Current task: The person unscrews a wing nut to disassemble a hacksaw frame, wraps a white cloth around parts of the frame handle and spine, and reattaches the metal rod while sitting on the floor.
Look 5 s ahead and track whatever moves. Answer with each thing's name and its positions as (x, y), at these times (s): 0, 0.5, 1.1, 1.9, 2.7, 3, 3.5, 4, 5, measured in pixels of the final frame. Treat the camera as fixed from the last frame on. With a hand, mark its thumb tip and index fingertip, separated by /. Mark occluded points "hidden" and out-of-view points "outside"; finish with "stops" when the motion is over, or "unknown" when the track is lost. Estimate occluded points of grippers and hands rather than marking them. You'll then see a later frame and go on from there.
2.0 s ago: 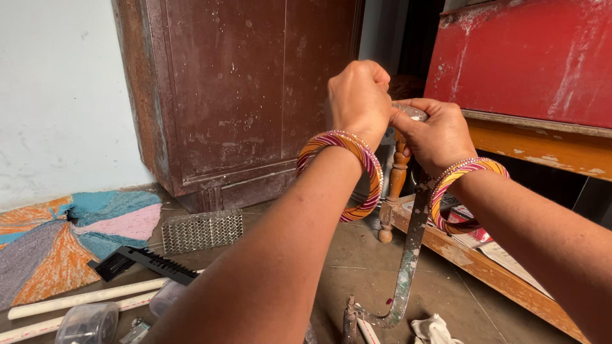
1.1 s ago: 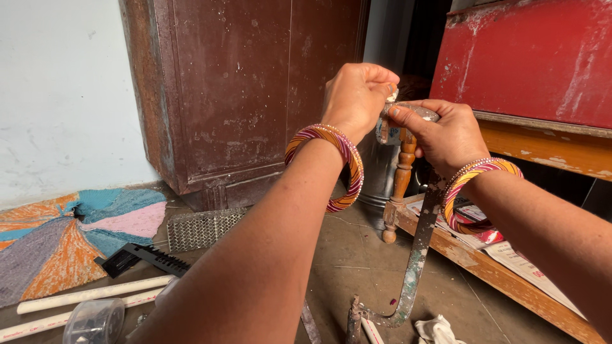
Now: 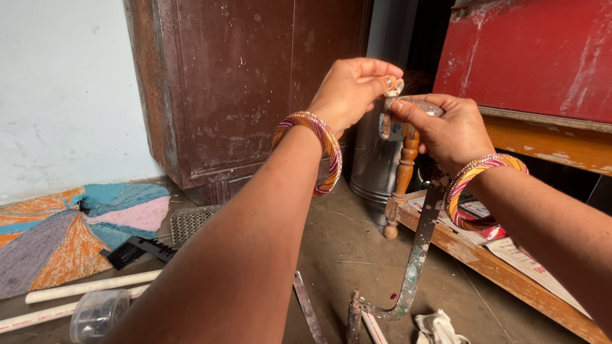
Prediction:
paint-spattered metal hacksaw frame: (427, 216) (426, 214) (420, 215) (417, 219) (415, 216) (420, 219) (432, 221) (435, 222) (425, 220)
left hand: (390, 79)/(397, 77) (386, 81)/(392, 76) (409, 82)/(380, 96) (396, 83)/(386, 86) (392, 82)/(382, 87) (403, 82)/(394, 88) (415, 85)/(400, 88) (419, 88)/(407, 94) (387, 70)/(388, 71)
right hand: (396, 107)/(393, 108) (390, 109)/(388, 109) (389, 110)/(391, 115) (397, 100)/(407, 95) (391, 103)/(395, 97) (402, 103)/(412, 94) (409, 104)/(411, 105) (413, 104)/(415, 106) (403, 106)/(415, 99)

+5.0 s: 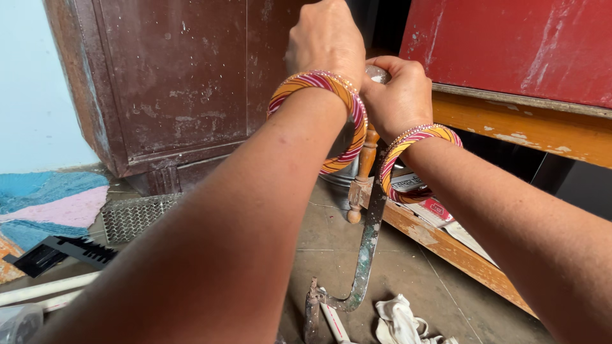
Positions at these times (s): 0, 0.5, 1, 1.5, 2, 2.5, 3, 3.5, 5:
paint-spattered metal hacksaw frame: (377, 201) (375, 202) (388, 202) (390, 205) (381, 202) (383, 204) (379, 203) (380, 207) (372, 204)
small metal wing nut: hidden hidden (362, 61) (362, 57) (356, 57) (350, 57) (346, 58) (342, 60) hidden
left hand: (333, 30)/(335, 32) (347, 53)/(335, 45) (361, 46)/(368, 46) (364, 42)/(375, 43) (373, 34)/(366, 36) (349, 47)/(358, 50) (348, 30)/(328, 45) (343, 56)/(352, 48) (339, 48)/(324, 40)
right hand: (352, 74)/(366, 67) (350, 71)/(356, 71) (361, 71)/(365, 76) (363, 71)/(367, 78) (355, 70)/(361, 72) (349, 73)/(356, 76) (343, 76)/(349, 77) (341, 79)/(347, 80) (336, 76)/(343, 74)

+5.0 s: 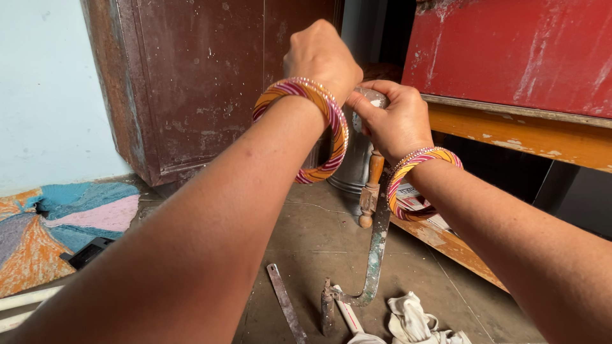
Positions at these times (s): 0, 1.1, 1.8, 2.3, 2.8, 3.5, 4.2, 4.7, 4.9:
paint-spattered metal hacksaw frame: (382, 210) (388, 208) (386, 209) (391, 212) (392, 214) (392, 213) (401, 215) (392, 211) (390, 210)
left hand: (349, 72)/(336, 64) (353, 73)/(353, 74) (361, 67)/(337, 65) (361, 45)/(360, 45) (353, 52)/(358, 53) (363, 80)/(361, 76) (371, 71)/(387, 76) (369, 65)/(365, 67) (375, 68)/(362, 60)
right hand: (347, 96)/(354, 94) (351, 92)/(356, 94) (353, 92)/(360, 93) (373, 97)/(385, 87) (371, 98)/(379, 94) (361, 97)/(367, 100) (371, 96)/(374, 102) (365, 97)/(370, 99) (364, 98)/(366, 98)

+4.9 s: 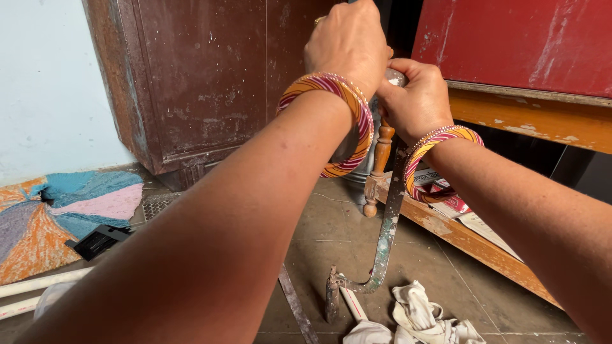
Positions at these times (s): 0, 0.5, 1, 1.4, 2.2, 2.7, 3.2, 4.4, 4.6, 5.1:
small metal wing nut: (367, 59) (361, 58) (355, 61) (366, 59) hidden hidden hidden hidden (373, 60) (370, 60)
left hand: (380, 45)/(366, 36) (365, 47)/(358, 46) (373, 41)/(358, 52) (370, 55)/(377, 43) (369, 25)/(361, 32) (371, 8)/(366, 31) (360, 37)/(361, 48) (369, 50)/(356, 43) (375, 46)/(378, 41) (383, 40)/(382, 47)

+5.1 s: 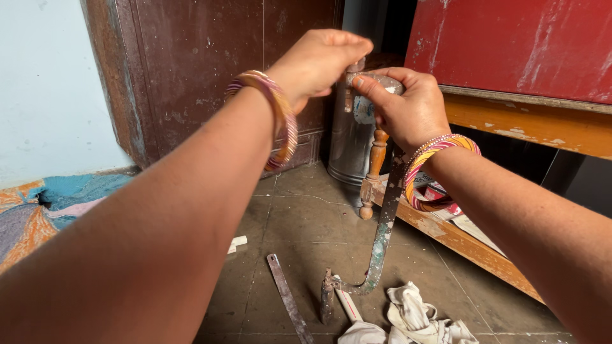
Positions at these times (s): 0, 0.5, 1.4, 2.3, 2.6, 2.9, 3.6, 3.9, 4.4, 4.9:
paint-spattered metal hacksaw frame: (390, 200) (388, 200) (387, 197) (397, 183) (400, 181) (395, 180) (396, 175) (398, 181) (394, 180) (407, 186)
small metal wing nut: (356, 65) hidden hidden hidden hidden hidden (356, 70) (364, 75) (357, 75) (364, 71)
left hand: (367, 45)/(367, 52) (355, 53)/(362, 44) (363, 43)/(344, 35) (382, 63)/(382, 76) (371, 66)/(379, 79) (371, 68)/(371, 74) (380, 75)/(381, 81) (386, 82)/(385, 88) (380, 79)/(379, 87) (396, 89)/(389, 88)
right hand: (355, 82)/(359, 86) (356, 81)/(360, 83) (360, 74)/(362, 79) (349, 54)/(348, 57) (353, 55)/(356, 57) (348, 54)/(346, 57) (363, 71)/(339, 67) (371, 73)/(351, 69) (357, 67)/(348, 67) (368, 72)/(367, 69)

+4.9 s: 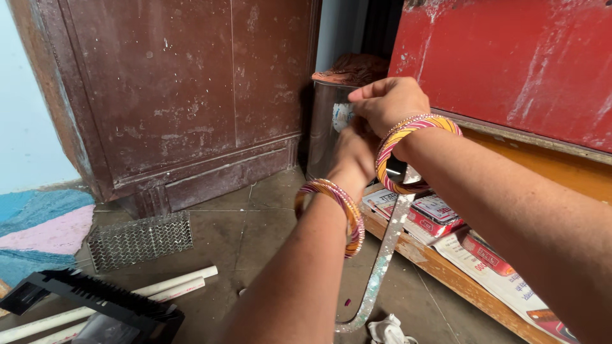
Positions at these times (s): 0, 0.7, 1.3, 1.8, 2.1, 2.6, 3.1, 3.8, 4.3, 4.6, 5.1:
left hand: (385, 123)/(377, 118) (393, 122)/(391, 125) (397, 123)/(391, 125) (392, 128)/(385, 129) (389, 124)/(388, 129) (377, 124)/(382, 133) (387, 127)/(388, 129) (390, 126)/(389, 128) (394, 125)/(393, 126) (390, 125)/(386, 131) (391, 127)/(386, 133)
right hand: (356, 106)/(356, 102) (358, 106)/(365, 109) (357, 108)/(366, 115) (357, 109)/(364, 107) (359, 102)/(344, 101) (360, 110)/(340, 106) (361, 109)/(357, 106) (359, 109)/(363, 112) (360, 106)/(352, 108) (371, 109)/(352, 99) (363, 111)/(358, 109)

